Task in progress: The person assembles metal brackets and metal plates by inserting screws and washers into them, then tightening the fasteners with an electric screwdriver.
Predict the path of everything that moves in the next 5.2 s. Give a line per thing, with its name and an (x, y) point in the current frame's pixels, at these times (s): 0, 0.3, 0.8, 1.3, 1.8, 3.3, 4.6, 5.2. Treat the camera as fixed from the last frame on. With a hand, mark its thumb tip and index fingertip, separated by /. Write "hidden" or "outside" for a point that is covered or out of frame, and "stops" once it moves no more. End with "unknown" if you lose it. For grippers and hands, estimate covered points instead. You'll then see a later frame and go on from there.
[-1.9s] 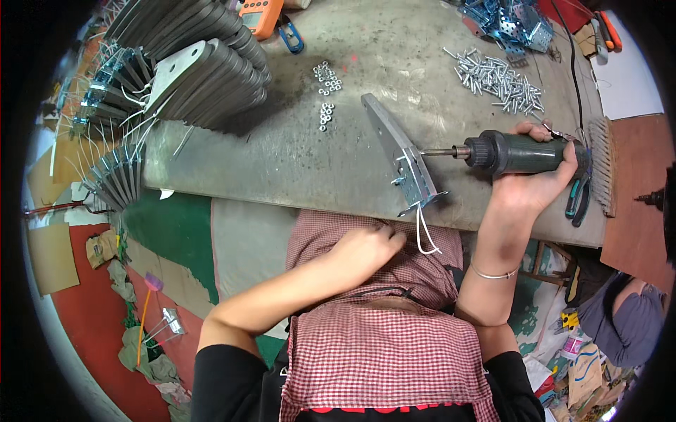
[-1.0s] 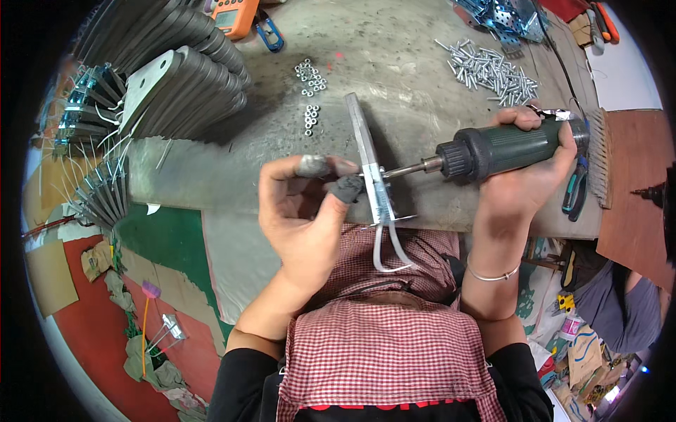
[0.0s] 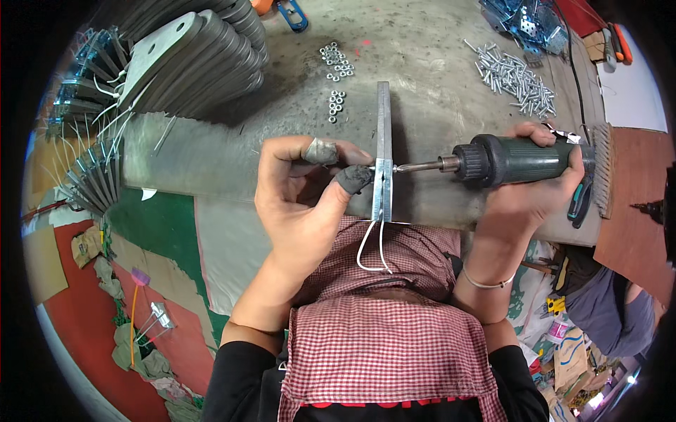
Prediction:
dark green electric screwdriver: (511, 161) (511, 162) (511, 160) (512, 160) (511, 162) (511, 161) (525, 152) (596, 119)
grey plate assembly with brackets and white wires: (383, 158) (387, 158) (384, 157) (389, 156) (391, 155) (382, 156) (377, 162) (414, 170)
left hand: (355, 173)/(321, 150) (356, 176)/(327, 153) (360, 182)/(328, 150) (354, 186)/(363, 155) (356, 185)/(357, 157) (349, 183)/(351, 157) (335, 187)/(339, 175) (336, 154)/(341, 113)
right hand: (577, 149)/(553, 131) (573, 149)/(552, 132) (572, 150)/(550, 130) (570, 149)/(548, 131) (571, 150)/(549, 131) (571, 151)/(550, 130) (572, 151)/(551, 135) (589, 131)/(594, 120)

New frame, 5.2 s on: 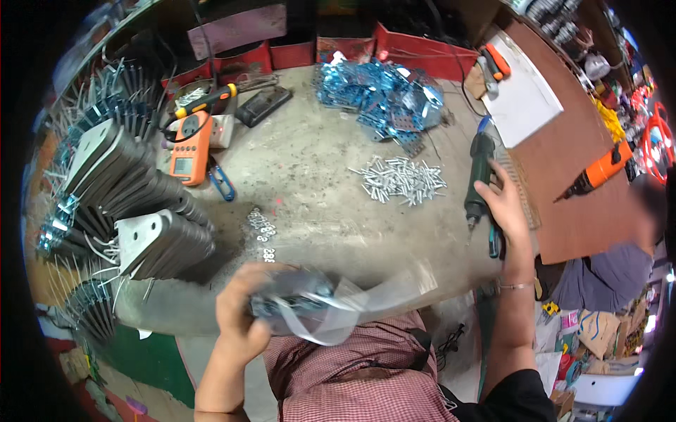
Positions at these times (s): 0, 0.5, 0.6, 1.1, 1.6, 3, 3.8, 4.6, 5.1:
grey plate assembly with brackets and white wires: (333, 298) (150, 294) (91, 338) (80, 335) (82, 335) hidden hidden hidden hidden
grey tapered plate with white wires: (139, 237) (139, 237) (139, 237) (139, 237) (139, 237) (360, 307) (345, 299) (346, 287) (349, 288)
blue perforated metal bracket: hidden hidden hidden hidden (418, 189) (362, 283) (342, 267) (341, 249) (347, 249)
small silver screws: hidden hidden hidden hidden hidden hidden (420, 201) (413, 217) (381, 258)
left hand: (280, 301)/(275, 275) (193, 366)/(143, 312) (125, 357)/(83, 338) (94, 330)/(68, 329) (103, 337)/(75, 340) (348, 297)/(345, 267) (325, 284)/(326, 257) (332, 276)/(323, 245) (338, 277)/(328, 245)
right hand: (485, 180)/(490, 164) (464, 110)/(460, 96) (468, 105)/(466, 93) (489, 114)/(488, 107) (432, 183)/(433, 177) (380, 288)/(380, 269) (427, 210)/(424, 200) (412, 223)/(408, 213) (385, 265)/(384, 249)

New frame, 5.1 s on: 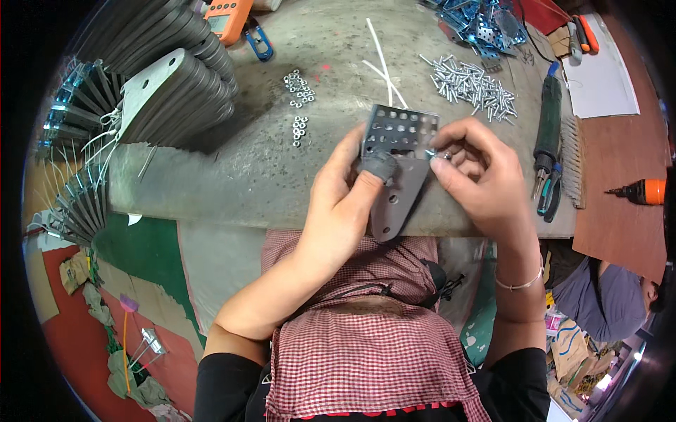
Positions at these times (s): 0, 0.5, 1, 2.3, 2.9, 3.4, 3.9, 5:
dark green electric screwdriver: (548, 123) (548, 123) (548, 123) (548, 123) (548, 123) (548, 123) (548, 123) (545, 164)
grey tapered plate with white wires: (396, 176) (402, 187) (418, 175) (399, 167) (406, 175) (404, 168) (395, 171) (377, 188)
blue perforated metal bracket: (400, 131) (409, 132) (447, 142) (408, 131) (411, 134) (408, 132) (396, 137) (386, 146)
blue perforated metal bracket: hidden hidden (418, 144) (366, 182) (380, 136) (386, 133) (375, 136) (367, 140)
small silver screws: (438, 154) (388, 158) hidden hidden hidden hidden hidden hidden
left hand: (382, 161)/(375, 124) (392, 196)/(381, 139) (404, 135)/(411, 113) (346, 183)/(357, 130) (352, 130)/(361, 108) (355, 121)/(370, 99) (370, 180)/(363, 134) (383, 211)/(363, 156)
right hand: (441, 164)/(445, 144) (402, 167)/(410, 159) (400, 204)/(453, 139) (379, 196)/(419, 136) (381, 198)/(424, 139) (377, 199)/(418, 139) (369, 204)/(409, 143) (592, 131)/(561, 104)

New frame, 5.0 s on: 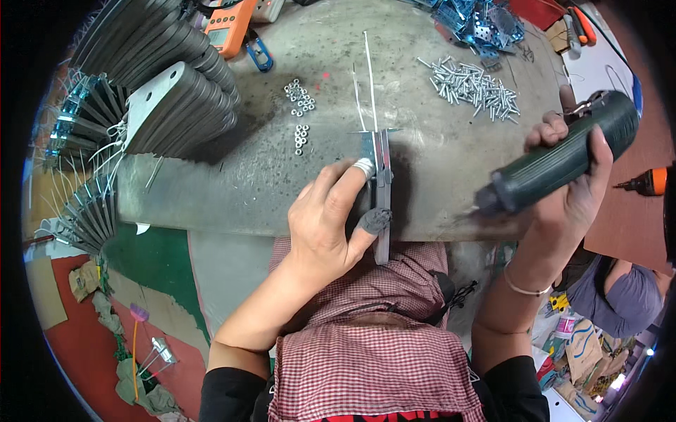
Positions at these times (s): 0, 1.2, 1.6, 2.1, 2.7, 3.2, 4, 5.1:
dark green electric screwdriver: (549, 164) (498, 167) (498, 165) (498, 166) (497, 167) (493, 175) (490, 170) (496, 169)
grey tapered plate with white wires: (382, 197) (387, 200) (388, 199) (384, 198) (383, 200) (376, 204) (363, 205) (393, 173)
blue perforated metal bracket: (387, 153) (396, 157) (398, 156) (391, 152) (389, 154) (379, 165) (361, 163) (410, 206)
blue perforated metal bracket: (368, 148) (377, 159) (377, 157) (369, 152) (369, 152) (367, 161) (343, 168) (394, 210)
left hand: (386, 219)/(364, 164) (277, 171)/(295, 127) (267, 183)/(278, 164) (319, 188)/(317, 163) (357, 194)/(353, 171) (349, 202)/(346, 192) (366, 214)/(340, 167) (275, 200)/(280, 168)
right hand: (593, 125)/(560, 101) (552, 152)/(528, 130) (551, 152)/(528, 134) (550, 154)/(528, 143) (548, 153)/(529, 142) (553, 162)/(531, 148) (546, 156)/(522, 142) (546, 155)/(524, 139)

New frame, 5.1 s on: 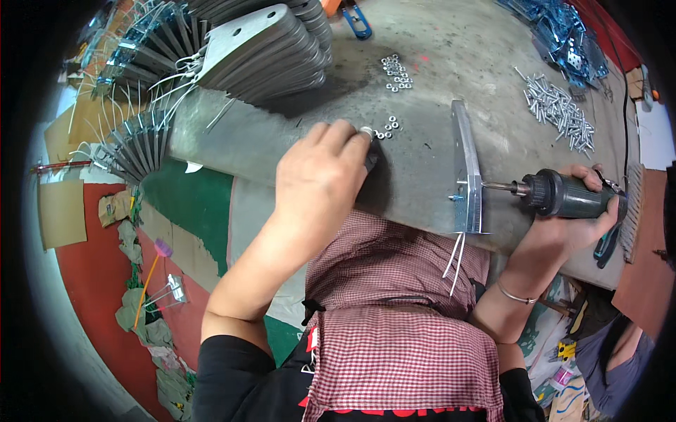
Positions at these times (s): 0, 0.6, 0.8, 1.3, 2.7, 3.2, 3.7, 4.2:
dark green electric screwdriver: (565, 196) (569, 197) (567, 198) (577, 193) hidden hidden hidden (559, 111)
grey tapered plate with white wires: (468, 171) (467, 168) (464, 171) (463, 172) (134, 128) (116, 178) (118, 178) (138, 168)
blue perforated metal bracket: hidden hidden hidden hidden hidden hidden (503, 151) (444, 164)
fanned stack of plate assemblies: (138, 146) (138, 146) (138, 146) (138, 146) (138, 146) (138, 146) (135, 149) (153, 143)
left hand: (350, 168)/(364, 136) (438, 190)/(435, 169) (437, 190)/(439, 170) (434, 189)/(437, 177) (183, 209)/(139, 171) (132, 169)/(102, 179) (119, 188)/(111, 178) (134, 186)/(150, 157)
right hand: (611, 197)/(596, 175) (609, 196)/(595, 184) (610, 196)/(595, 184) (617, 203)/(602, 186) (609, 78)/(614, 75) (623, 126)/(625, 122) (524, 154)/(536, 150) (458, 159)/(472, 152)

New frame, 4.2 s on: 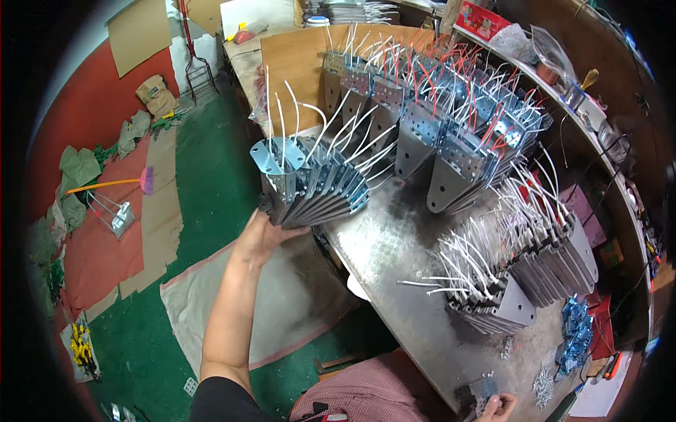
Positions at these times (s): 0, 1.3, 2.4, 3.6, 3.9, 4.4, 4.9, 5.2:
grey tapered plate with white wires: (279, 185) (281, 184) (269, 117) (265, 106) (266, 102) (263, 104) hidden hidden
blue perforated metal bracket: (483, 394) (355, 291) (293, 288) (455, 385) (455, 387) (454, 387) (446, 378) (451, 387)
fanned stack of plate assemblies: (313, 186) (314, 182) (295, 124) (296, 118) (296, 116) (293, 118) (284, 116) (295, 113)
left hand: (263, 199)/(294, 189) (263, 204)/(300, 189) (259, 131)/(282, 132) (257, 119)/(283, 123) (260, 119)/(280, 122) (258, 115)/(271, 115) (244, 119)/(246, 118) (266, 131)/(256, 117)
right hand: (494, 396)/(499, 394) (373, 277)/(372, 274) (311, 270)/(308, 265) (471, 384)/(472, 382) (470, 385)/(471, 383) (470, 385)/(470, 383) (463, 380)/(465, 375) (467, 389)/(468, 385)

